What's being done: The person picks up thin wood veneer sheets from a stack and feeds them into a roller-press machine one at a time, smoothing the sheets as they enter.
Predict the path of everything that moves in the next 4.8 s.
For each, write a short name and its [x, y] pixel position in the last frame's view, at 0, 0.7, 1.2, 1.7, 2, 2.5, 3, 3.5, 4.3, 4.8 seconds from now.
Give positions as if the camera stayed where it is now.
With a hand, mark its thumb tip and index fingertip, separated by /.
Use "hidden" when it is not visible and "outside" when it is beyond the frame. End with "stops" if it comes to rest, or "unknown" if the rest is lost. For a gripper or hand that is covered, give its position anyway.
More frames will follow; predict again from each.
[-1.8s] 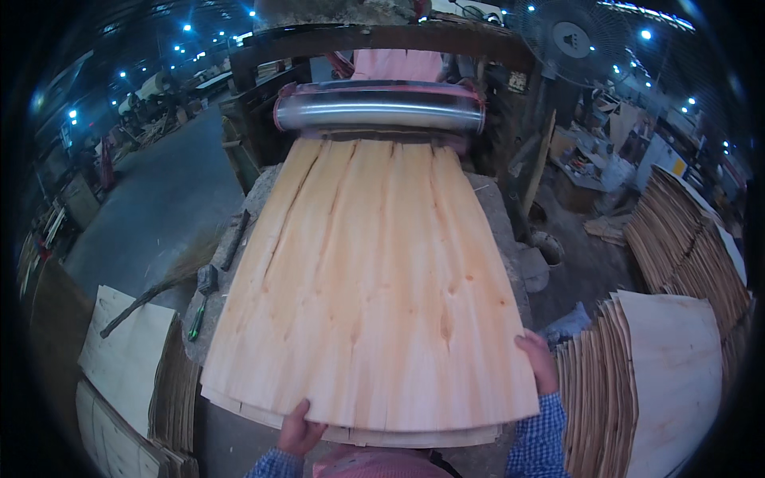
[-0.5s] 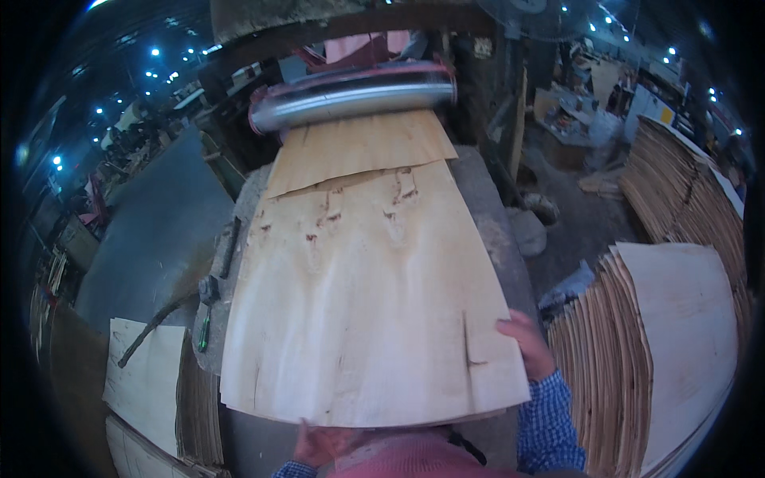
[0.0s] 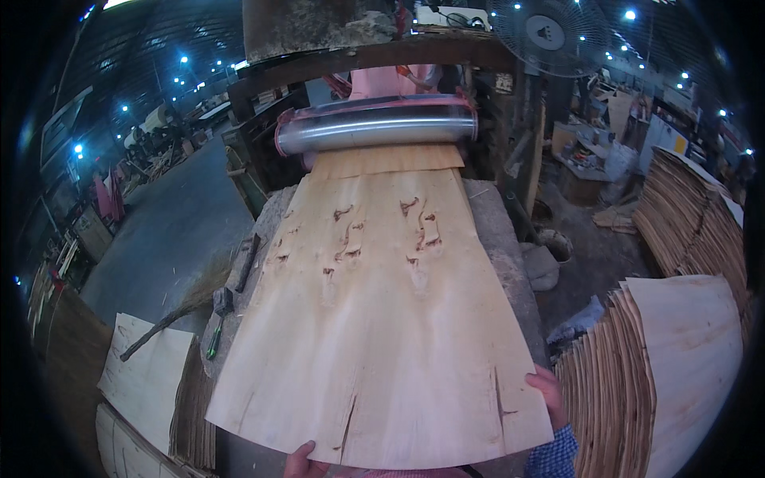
knotted veneer sheet with split edge: [379, 293] [365, 228] [375, 172] [375, 172] [375, 172] hidden hidden hidden hidden hidden
veneer sheet with three long knots: hidden [372, 390] [372, 390] [373, 305] [369, 296] [365, 271] [367, 229] [377, 207] [377, 207] hidden
veneer sheet with many small knots: hidden hidden hidden hidden hidden [379, 435] [379, 435] [379, 435] [374, 297] [370, 279]
left hand: [311, 438]/[322, 431] [335, 327]/[342, 322] [343, 345]/[355, 347] [289, 424]/[319, 422] [304, 421]/[315, 416] [319, 399]/[328, 395] [339, 314]/[346, 314] [335, 345]/[347, 349] [320, 427]/[331, 424] [337, 408]/[349, 407]
right hand: [528, 373]/[513, 362] [493, 408]/[501, 396] [507, 398]/[514, 391] [513, 372]/[500, 367] [506, 384]/[496, 382] [522, 367]/[523, 358] [491, 417]/[500, 407] [503, 403]/[512, 400] [501, 389]/[496, 384] [507, 370]/[511, 360]

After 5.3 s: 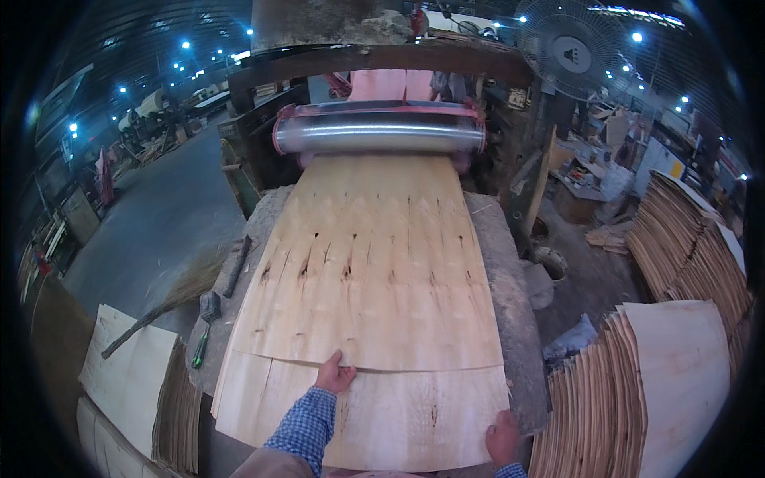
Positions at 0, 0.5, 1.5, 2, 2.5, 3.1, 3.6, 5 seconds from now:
veneer sheet with many small knots: [373, 251] [385, 221] [385, 221] hidden hidden hidden hidden hidden
veneer sheet with four knots and zigzag grain: [371, 416] [371, 416] [367, 309] [361, 300] [358, 293] [358, 291] stops
left hand: [338, 351]/[348, 352] [321, 365]/[334, 365] [326, 458]/[333, 454] [298, 443]/[320, 434] [304, 439]/[325, 436] [307, 431]/[326, 427] [293, 427]/[310, 424] [307, 432]/[316, 434]
right hand: [493, 427]/[501, 416] [506, 415]/[509, 408] [498, 413]/[493, 411] [503, 414]/[501, 413] [512, 411]/[516, 413] [504, 403]/[522, 402] [484, 407]/[499, 398] [467, 414]/[489, 399]

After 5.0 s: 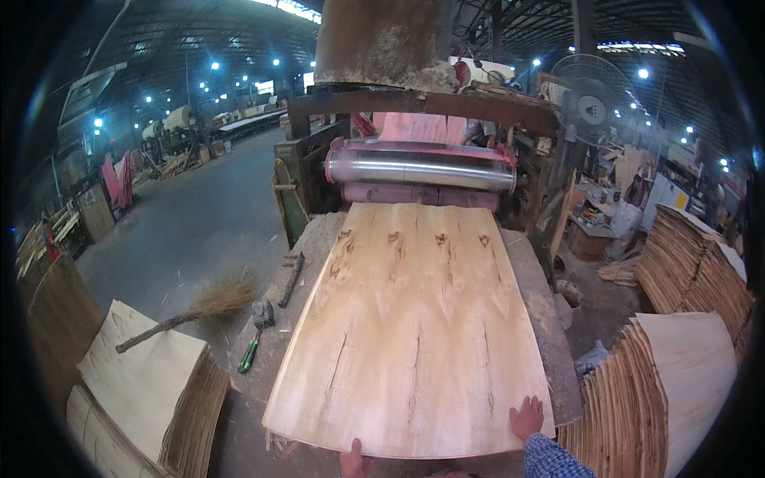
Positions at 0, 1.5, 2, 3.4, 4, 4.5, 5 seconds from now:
left hand: [354, 441]/[362, 443] [333, 424]/[340, 429] [338, 419]/[339, 424] [336, 464]/[329, 476] [333, 461]/[333, 474] [267, 391]/[256, 390] [248, 323]/[243, 321]
right hand: [512, 413]/[530, 399] [507, 387]/[518, 373] [514, 386]/[524, 372] [499, 364]/[506, 344] [496, 363]/[504, 345] [491, 361]/[502, 344] [503, 357]/[513, 341]

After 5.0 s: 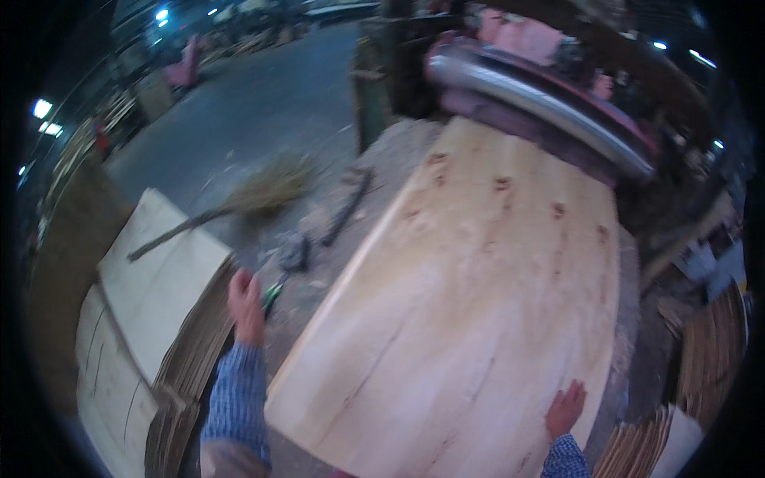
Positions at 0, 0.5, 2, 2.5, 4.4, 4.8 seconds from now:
left hand: [257, 280]/[252, 273] [285, 240]/[285, 238] [275, 255]/[274, 255] [377, 389]/[371, 374] outside outside
right hand: [558, 397]/[577, 384] [551, 390]/[574, 386] [545, 391]/[569, 388] [519, 394]/[544, 378] outside unknown

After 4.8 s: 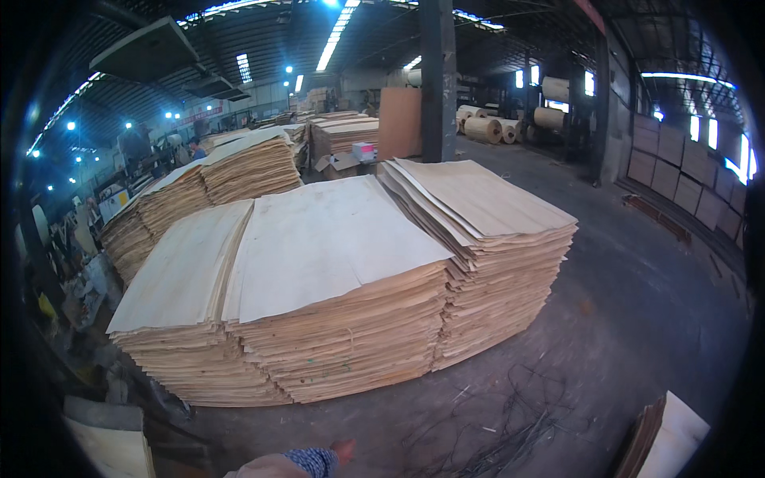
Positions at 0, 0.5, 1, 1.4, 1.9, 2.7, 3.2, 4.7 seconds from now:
left hand: [355, 443]/[350, 448] outside outside [417, 468]/[416, 474] [494, 435]/[484, 445] [538, 450]/[525, 458] [561, 417]/[553, 428] [635, 330]/[634, 333]
right hand: outside outside [526, 473]/[525, 470] [534, 476]/[533, 475] [548, 477]/[547, 477] outside [609, 453]/[607, 457] [671, 320]/[669, 321]

